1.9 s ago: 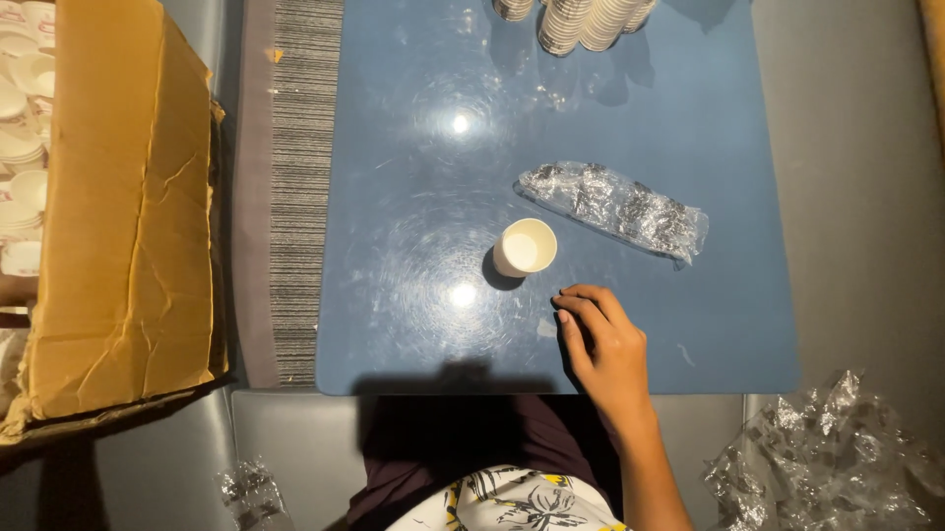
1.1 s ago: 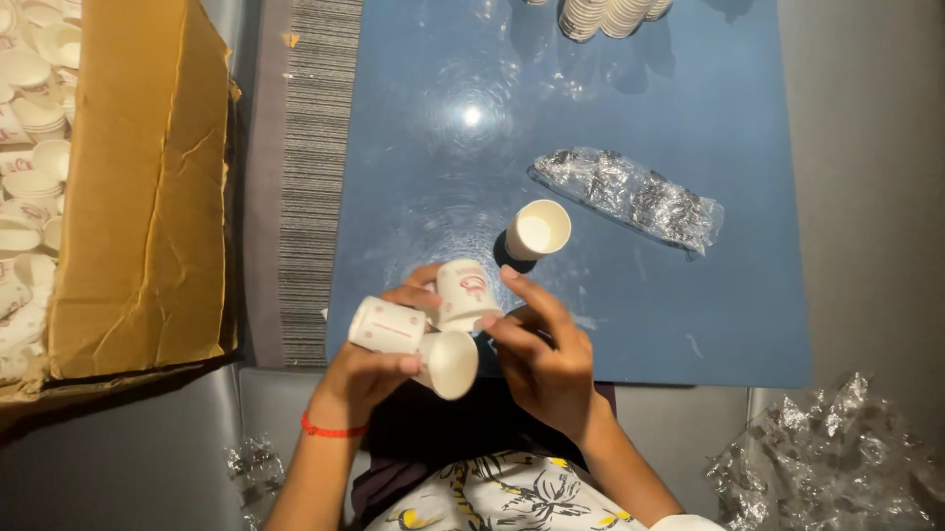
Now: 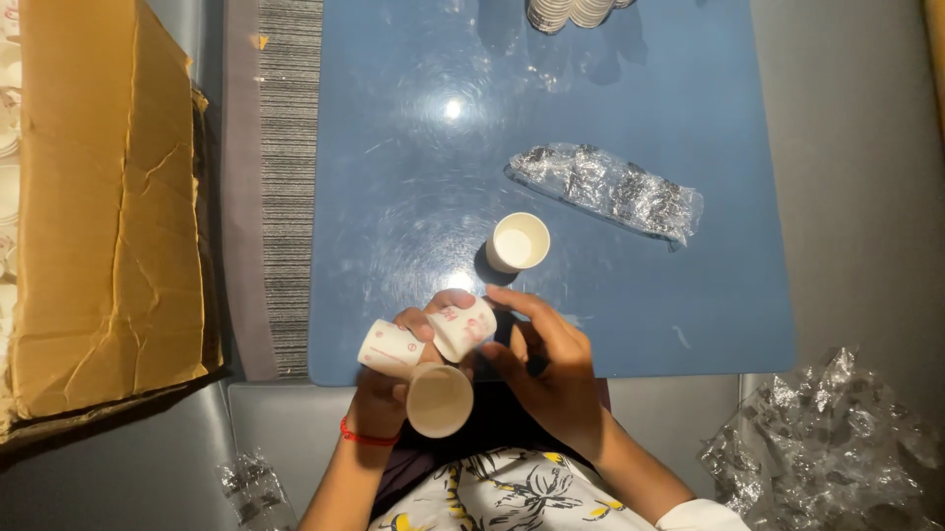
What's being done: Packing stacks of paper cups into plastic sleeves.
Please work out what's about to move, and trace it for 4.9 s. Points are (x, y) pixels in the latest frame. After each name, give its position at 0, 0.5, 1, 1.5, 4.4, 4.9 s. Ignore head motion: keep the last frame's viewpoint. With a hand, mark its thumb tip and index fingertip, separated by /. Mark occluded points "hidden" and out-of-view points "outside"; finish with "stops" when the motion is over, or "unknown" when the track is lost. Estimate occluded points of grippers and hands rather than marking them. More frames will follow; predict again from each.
white paper cup: (462, 327) (502, 321) (522, 234) hidden hidden hidden
white paper cup: (439, 400) (439, 403) (443, 318) (460, 321) hidden hidden
white paper cup: (391, 350) (389, 354) (385, 313) (398, 315) hidden hidden
left hand: (392, 378)/(417, 324) (402, 389)/(423, 336) (408, 329)/(413, 290) (430, 333)/(428, 290) unknown
right hand: (496, 343)/(499, 296) (517, 340)/(517, 326) (549, 280)/(560, 262) (541, 312)/(532, 287) (531, 336)/(524, 323) (529, 331)/(523, 320)

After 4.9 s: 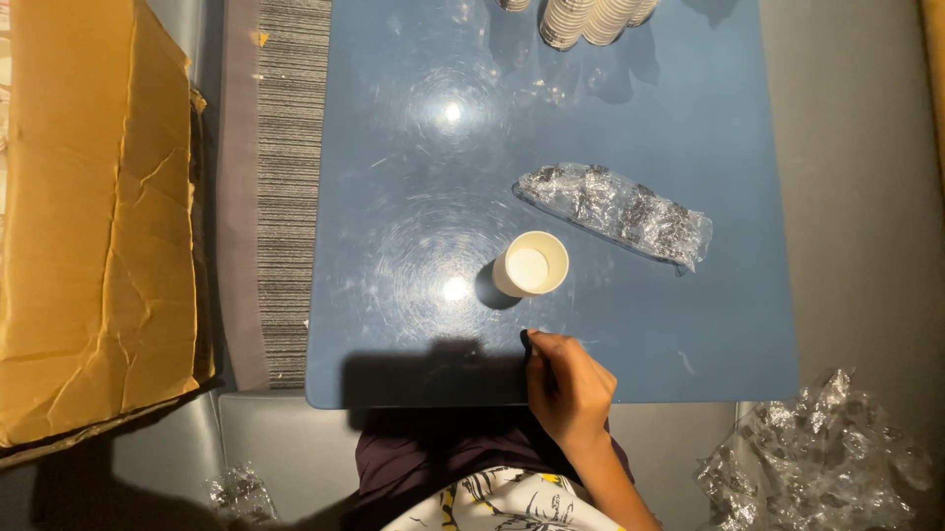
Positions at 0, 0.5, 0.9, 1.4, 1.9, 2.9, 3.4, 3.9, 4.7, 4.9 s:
short stack of paper cups: hidden (35, 316) (428, 314) (428, 335) (427, 312) (455, 340) (467, 349) (471, 361) stops
white paper cup: hidden hidden (453, 382) (483, 381) hidden hidden hidden hidden hidden hidden
white paper cup: hidden hidden hidden hidden hidden hidden hidden hidden (501, 355) (602, 284)
right hand: (540, 348)/(535, 337) (526, 354)/(522, 346) (450, 400)/(447, 376) (508, 381)/(501, 349) (560, 285)/(532, 266) (622, 338)/(623, 322) (517, 377)/(509, 356) (577, 335)/(581, 328) (537, 382)/(532, 372) (630, 315)/(625, 302)

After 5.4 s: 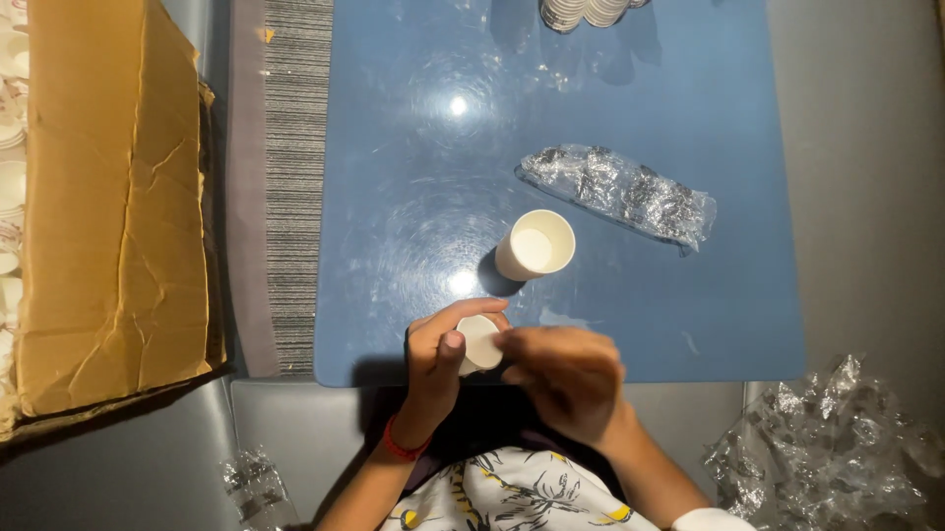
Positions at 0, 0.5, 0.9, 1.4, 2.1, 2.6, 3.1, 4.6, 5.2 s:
tall stack of paper cups: (536, 246) (536, 246) (530, 257) (536, 262) (537, 252) (537, 252) (537, 252) (537, 252) (564, 247)
short stack of paper cups: (477, 344) (583, 225) hidden hidden hidden hidden hidden hidden hidden
white paper cup: hidden hidden hidden hidden hidden hidden hidden (442, 320) (577, 233)
left hand: (456, 330)/(501, 305) (453, 306)/(493, 305) (515, 290)/(472, 229) (532, 306)/(506, 236) unknown
right hand: (524, 355)/(518, 343) (590, 254)/(578, 244) (551, 283)/(542, 267) (569, 270)/(555, 264) (564, 321)/(560, 310) (557, 314)/(551, 303) (562, 316)/(554, 304) (521, 356)/(522, 334) (604, 277)/(589, 245)

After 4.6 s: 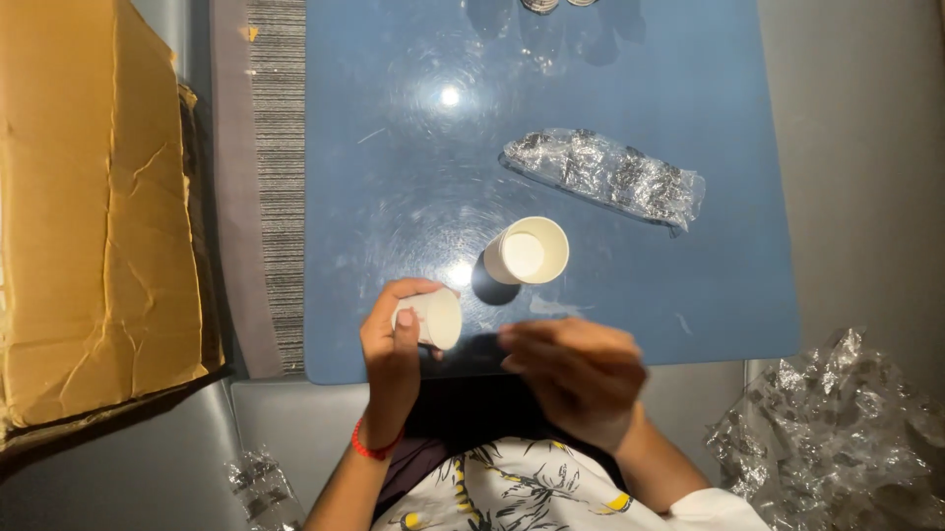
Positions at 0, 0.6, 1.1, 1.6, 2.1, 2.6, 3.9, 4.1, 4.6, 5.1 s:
tall stack of paper cups: (527, 252) (543, 241) (449, 255) (449, 251) (465, 257) (540, 310) (538, 344) (529, 348) (493, 348) (506, 310)
clear plastic sleeve: (604, 176) (604, 176) (604, 176) (604, 176) (448, 224) (417, 249) (454, 203) (483, 179) (448, 199) (487, 177)
white paper cup: (428, 319) (559, 225) hidden hidden hidden hidden hidden hidden hidden hidden
left hand: (407, 301)/(436, 290) (513, 288)/(488, 229) (413, 232)/(421, 197) (411, 237)/(474, 241) (430, 247)/(471, 238) (498, 296)/(515, 282) (461, 282)/(488, 242) (483, 302)/(510, 265) (467, 293)/(447, 224) (477, 310)/(461, 259)
right hand: (506, 353)/(503, 332) (589, 269)/(570, 238) (497, 354)/(482, 323) (659, 203)/(671, 168) (581, 269)/(593, 233) (521, 363)/(524, 293) (528, 384)/(532, 321) (517, 400)/(526, 329) (484, 400)/(480, 358) (495, 348)/(511, 307)

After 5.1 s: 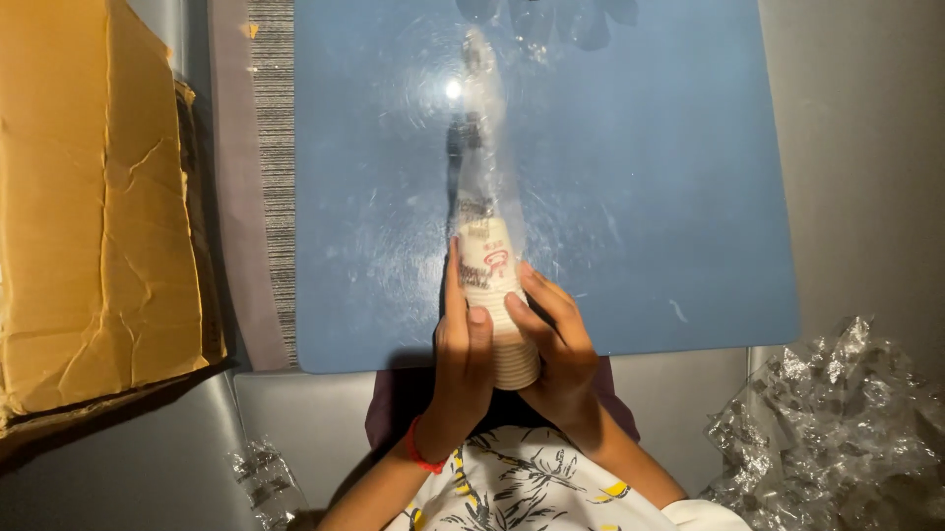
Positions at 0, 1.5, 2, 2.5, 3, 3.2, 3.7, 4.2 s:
tall stack of paper cups: (498, 304) (494, 306) (509, 294) (465, 311) (472, 273) (484, 254) (494, 244) (460, 222)
clear plastic sleeve: (480, 170) (484, 199) (511, 189) (450, 225) (461, 231) (478, 220) (493, 227) (456, 204)
left hand: (471, 304)/(456, 253) (480, 311)/(483, 304) (494, 334)/(497, 331) (450, 289)/(434, 234) (490, 311)/(502, 283) (491, 313)/(495, 275) (467, 303)/(466, 300) (471, 302)/(463, 290)
right hand: (491, 343)/(505, 301) (485, 347)/(515, 296) (490, 342)/(514, 292) (474, 351)/(495, 323) (479, 307)/(524, 267) (487, 296)/(518, 265) (508, 294)/(524, 268) (508, 268)/(510, 249)

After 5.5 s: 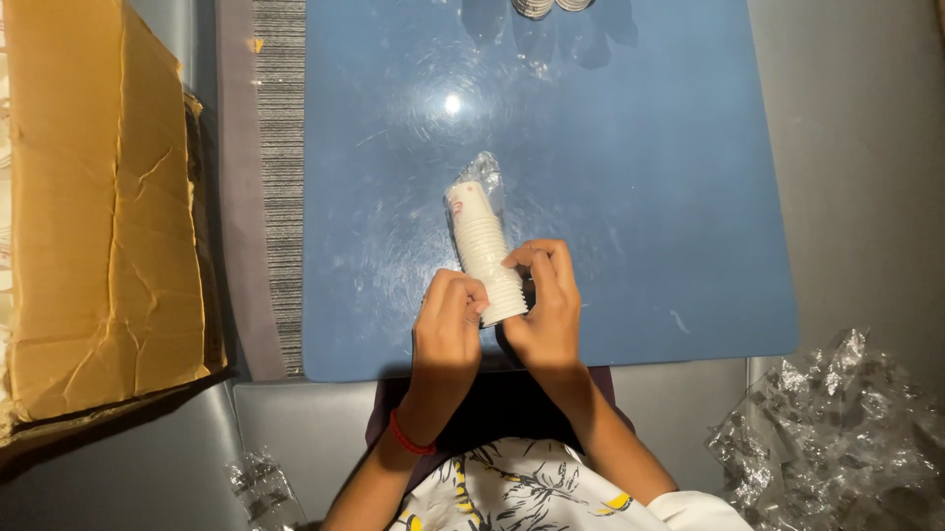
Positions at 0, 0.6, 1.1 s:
tall stack of paper cups: (484, 252) (501, 240) (486, 256)
left hand: (471, 301)/(476, 300) (492, 311)/(477, 293) (480, 303)/(477, 297)
right hand: (499, 292)/(507, 262) (532, 278)/(536, 257) (509, 290)/(525, 270)

